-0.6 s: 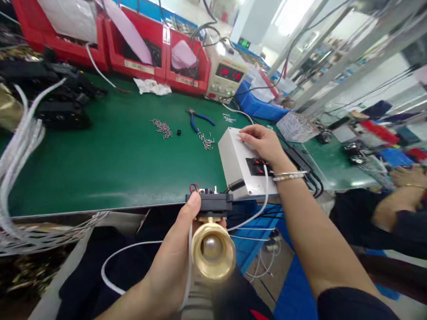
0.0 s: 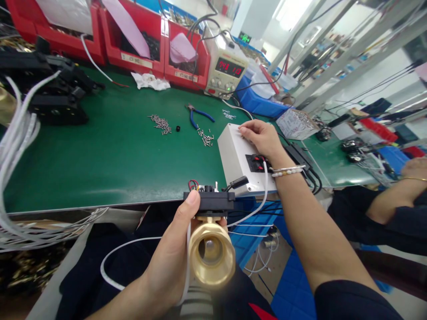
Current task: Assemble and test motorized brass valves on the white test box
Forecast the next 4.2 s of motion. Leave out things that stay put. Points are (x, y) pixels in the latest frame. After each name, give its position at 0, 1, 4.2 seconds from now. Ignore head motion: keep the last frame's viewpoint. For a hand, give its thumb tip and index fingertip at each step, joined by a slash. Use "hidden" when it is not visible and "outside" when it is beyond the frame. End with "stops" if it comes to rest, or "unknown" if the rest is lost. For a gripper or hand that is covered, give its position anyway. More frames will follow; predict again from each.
left hand: (207, 189)/(222, 215) (198, 185)/(218, 214) (118, 150)/(100, 140)
right hand: (236, 129)/(238, 130) (242, 120)/(243, 135) unknown

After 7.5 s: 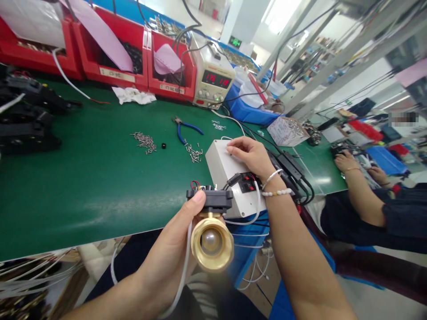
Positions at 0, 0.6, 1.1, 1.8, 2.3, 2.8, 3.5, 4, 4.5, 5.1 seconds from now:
right hand: (226, 149)/(227, 147) (225, 148)/(226, 146) (224, 151)/(226, 147) (228, 138)/(230, 151) (237, 133)/(231, 150) (224, 146)/(228, 146) (224, 150)/(226, 142) (226, 142)/(228, 144) stops

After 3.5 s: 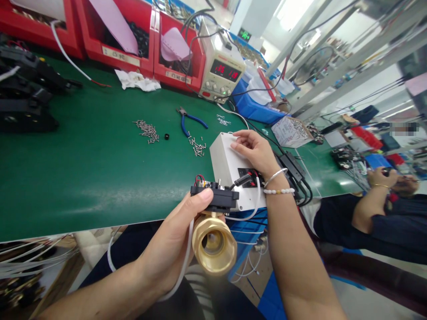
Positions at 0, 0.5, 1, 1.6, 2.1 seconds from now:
left hand: (212, 186)/(219, 201) (215, 188)/(217, 205) (216, 185)/(218, 203) (218, 185)/(218, 206) (205, 178)/(203, 187)
right hand: (229, 145)/(231, 137) (233, 137)/(234, 139) (234, 135)/(234, 140) (234, 135)/(234, 140) (254, 124)/(250, 131)

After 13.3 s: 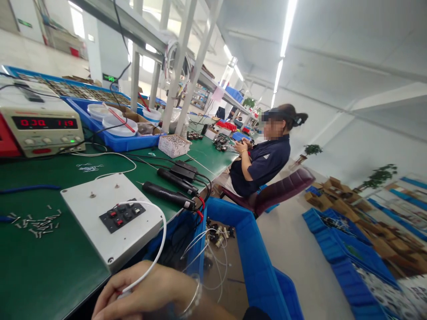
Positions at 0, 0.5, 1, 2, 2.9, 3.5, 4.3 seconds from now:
right hand: outside (104, 286)/(74, 297) (77, 301)/(81, 299) (71, 319)/(59, 304) outside/(50, 315) outside/(54, 304) outside

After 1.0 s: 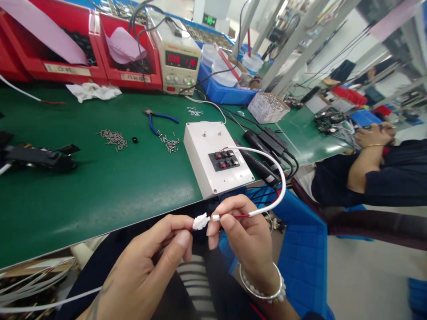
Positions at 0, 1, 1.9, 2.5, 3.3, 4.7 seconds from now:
left hand: (186, 228)/(197, 229) (197, 233)/(202, 230) (199, 239)/(197, 223) (203, 227)/(199, 217) (196, 236)/(196, 253) (197, 240)/(205, 262)
right hand: (219, 214)/(218, 214) (212, 223)/(211, 209) (211, 230)/(208, 212) (212, 227)/(210, 207) (211, 235)/(201, 215) (208, 235)/(204, 209)

